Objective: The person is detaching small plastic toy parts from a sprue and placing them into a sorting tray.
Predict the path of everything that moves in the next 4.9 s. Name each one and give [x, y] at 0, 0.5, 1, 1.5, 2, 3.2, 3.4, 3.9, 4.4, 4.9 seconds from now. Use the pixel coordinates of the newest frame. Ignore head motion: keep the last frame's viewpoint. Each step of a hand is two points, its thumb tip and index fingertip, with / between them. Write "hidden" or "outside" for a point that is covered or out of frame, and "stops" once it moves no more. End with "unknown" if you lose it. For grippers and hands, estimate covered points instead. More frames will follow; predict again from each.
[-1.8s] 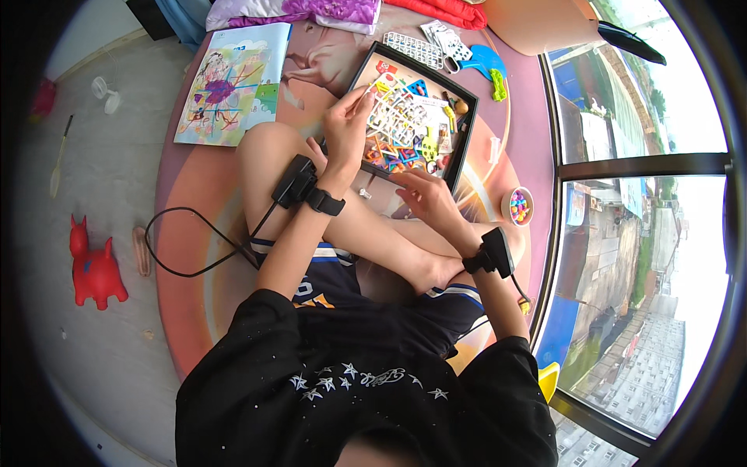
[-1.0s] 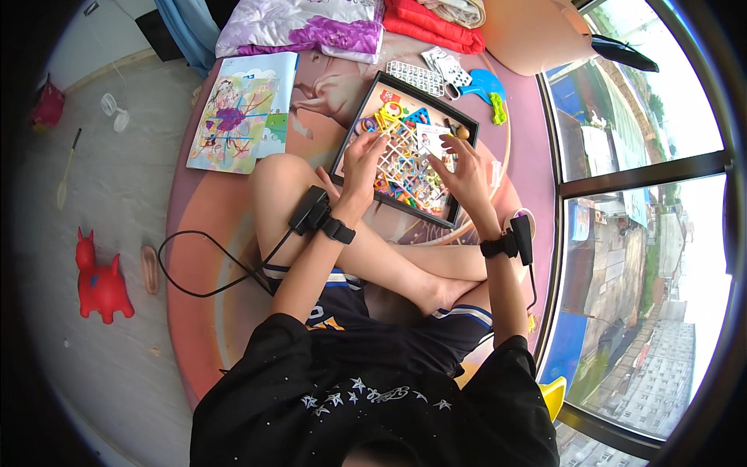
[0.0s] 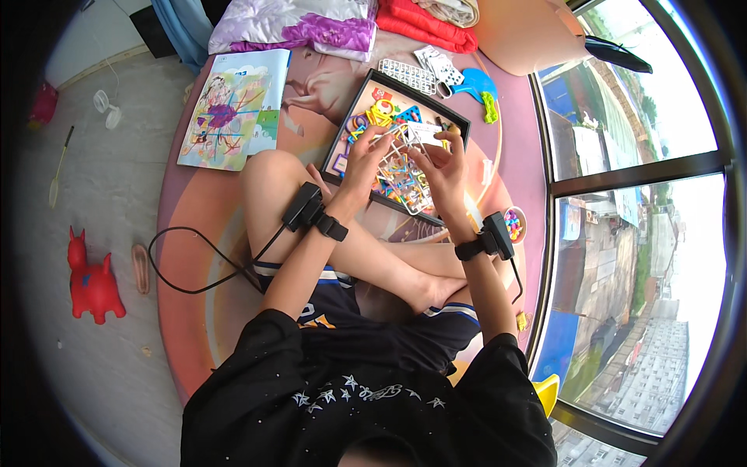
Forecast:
white plastic grid sprue: [404, 169] [405, 173] [400, 176] [400, 187] [399, 176] [404, 177] [404, 180] [408, 163] [398, 152] [402, 161]
left hand: [389, 133]/[393, 132] [388, 136]/[392, 135] [385, 137]/[388, 137] [384, 140]/[386, 138] [382, 137]/[384, 136] [394, 155]/[389, 142] [394, 157]/[391, 143] [410, 161]/[412, 149] [396, 155]/[391, 154] [399, 156]/[399, 150]
right hand: [415, 149]/[428, 135] [412, 149]/[411, 152] [403, 150]/[406, 151] [404, 158]/[405, 160] [407, 154]/[409, 148] [417, 164]/[413, 166] [417, 167]/[413, 168] [421, 161]/[421, 161] [405, 151]/[412, 151] [425, 152]/[412, 149]

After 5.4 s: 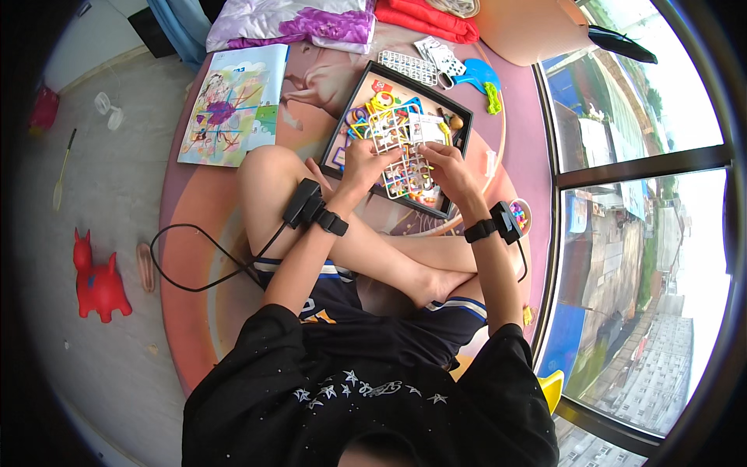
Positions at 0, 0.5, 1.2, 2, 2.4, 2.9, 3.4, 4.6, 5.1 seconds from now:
white plastic grid sprue: [398, 153] [401, 150] [391, 153] [390, 153] [396, 154] [382, 140] [409, 121] [399, 132] [395, 129]
left hand: [398, 150]/[396, 145] [402, 155]/[395, 152] [390, 145]/[389, 142] [390, 145]/[387, 146] [394, 148]/[392, 144] [379, 135]/[376, 134] [404, 147]/[402, 139] [404, 162]/[402, 153] [401, 158]/[401, 149]
right hand: [418, 144]/[409, 146] [404, 148]/[412, 149] [407, 162]/[413, 155] [404, 162]/[411, 155] [408, 163]/[404, 162] [414, 155]/[421, 146] [420, 152]/[421, 154] [417, 162]/[411, 156] [424, 161]/[420, 163]

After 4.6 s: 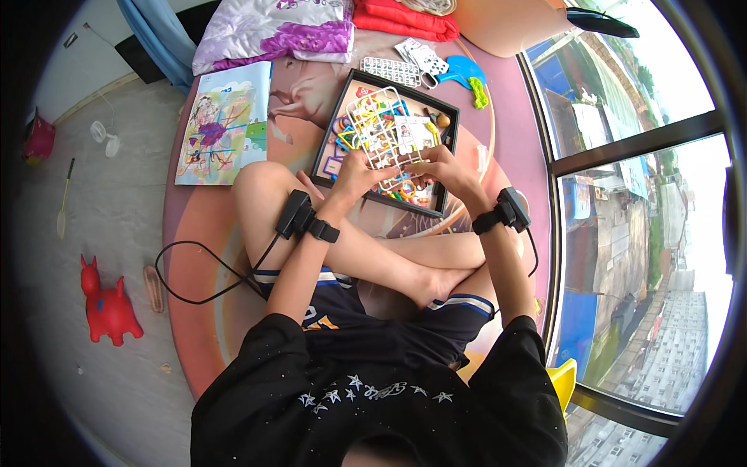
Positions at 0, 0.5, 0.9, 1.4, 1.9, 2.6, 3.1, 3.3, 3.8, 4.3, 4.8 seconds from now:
white plastic grid sprue: [388, 137] [383, 134] [383, 131] [368, 127] [408, 125] [394, 124] [370, 118] [379, 120] [409, 139] [390, 147] [420, 140]
left hand: [395, 165]/[393, 157] [392, 162]/[392, 154] [393, 160]/[390, 153] [389, 154]/[386, 149] [403, 161]/[404, 159] [393, 160]/[383, 164] [381, 154]/[369, 161] [381, 154]/[370, 161] [399, 176]/[399, 172] [391, 179]/[384, 181] [394, 173]/[389, 169]
right hand: [408, 164]/[402, 159] [414, 162]/[411, 165] [405, 162]/[420, 159] [409, 154]/[415, 145] [419, 156]/[423, 153] [402, 162]/[407, 164] [389, 155]/[396, 161] [389, 154]/[394, 155] [406, 181]/[411, 186] [394, 183]/[398, 185] [396, 171]/[433, 140]

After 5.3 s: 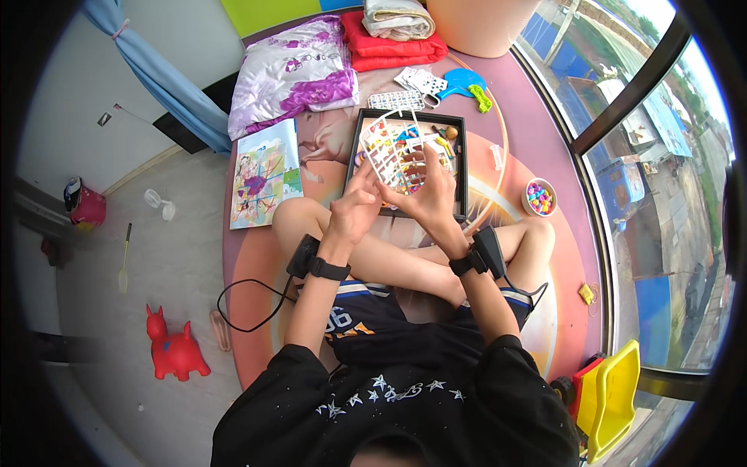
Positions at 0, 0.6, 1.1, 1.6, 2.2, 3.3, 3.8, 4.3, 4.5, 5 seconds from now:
white plastic grid sprue: [394, 152] [380, 186] [391, 201] [401, 188] [401, 183] [392, 174] [387, 173] [396, 171] [403, 178] [405, 198]
left hand: [389, 197]/[388, 149] [338, 140]/[351, 167] [351, 133]/[363, 183] [369, 143]/[378, 172] [384, 146]/[388, 184] [364, 152]/[386, 152] [357, 151]/[380, 150] [361, 144]/[382, 142] [368, 142]/[387, 150] [404, 165]/[404, 180]
right hand: [383, 182]/[421, 143] [387, 190]/[398, 174] [388, 195]/[403, 199] [410, 166]/[401, 173] [412, 156]/[407, 179] [411, 143]/[400, 167] [395, 134]/[395, 167] [397, 127]/[397, 163] [421, 120]/[411, 153] [434, 167]/[428, 145]

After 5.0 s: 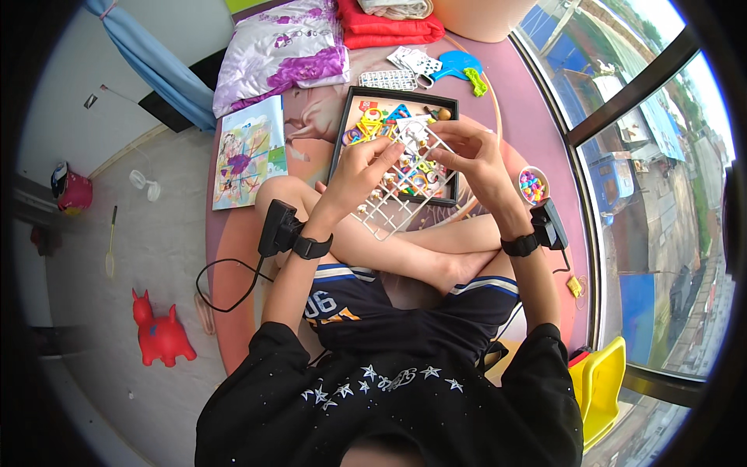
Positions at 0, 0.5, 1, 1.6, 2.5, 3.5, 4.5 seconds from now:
white plastic grid sprue: [399, 180] [414, 198] [409, 185] [400, 176] [406, 191] [413, 184] [402, 174]
left hand: [399, 145]/[398, 160] [418, 160]/[398, 176] [413, 150]/[397, 169] [402, 144]/[404, 157] [407, 154]/[400, 163] [408, 157]/[404, 155] [407, 158]/[400, 148]
right hand: [432, 149]/[426, 125] [425, 143]/[434, 156] [426, 131]/[421, 131] [416, 144]/[407, 129] [418, 153]/[428, 153] [424, 145]/[431, 150] [411, 156]/[420, 147]

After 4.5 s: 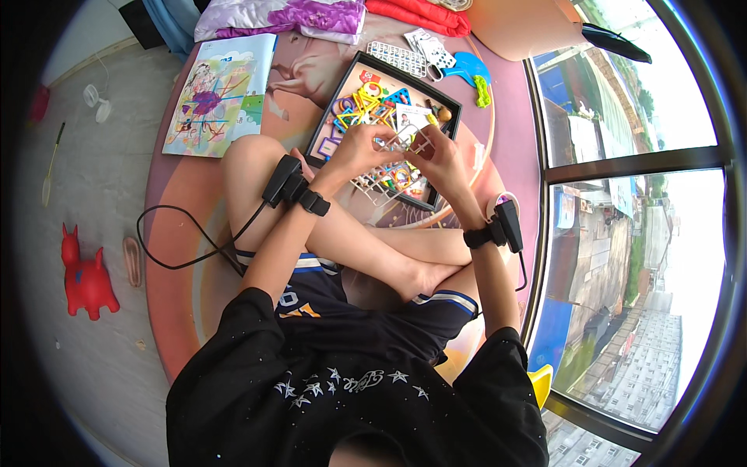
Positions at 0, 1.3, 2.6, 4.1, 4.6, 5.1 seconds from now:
white plastic grid sprue: [391, 167] [399, 179] [392, 171] [397, 163] [409, 172] [400, 158]
left hand: [401, 152]/[395, 138] [403, 164]/[394, 159] [392, 151]/[383, 151] [397, 150]/[374, 145] [400, 158]/[400, 153] [394, 149]/[383, 153]
right hand: [407, 152]/[419, 144] [411, 171]/[418, 166] [399, 151]/[399, 149] [402, 149]/[404, 146] [414, 156]/[414, 152] [406, 149]/[408, 149]

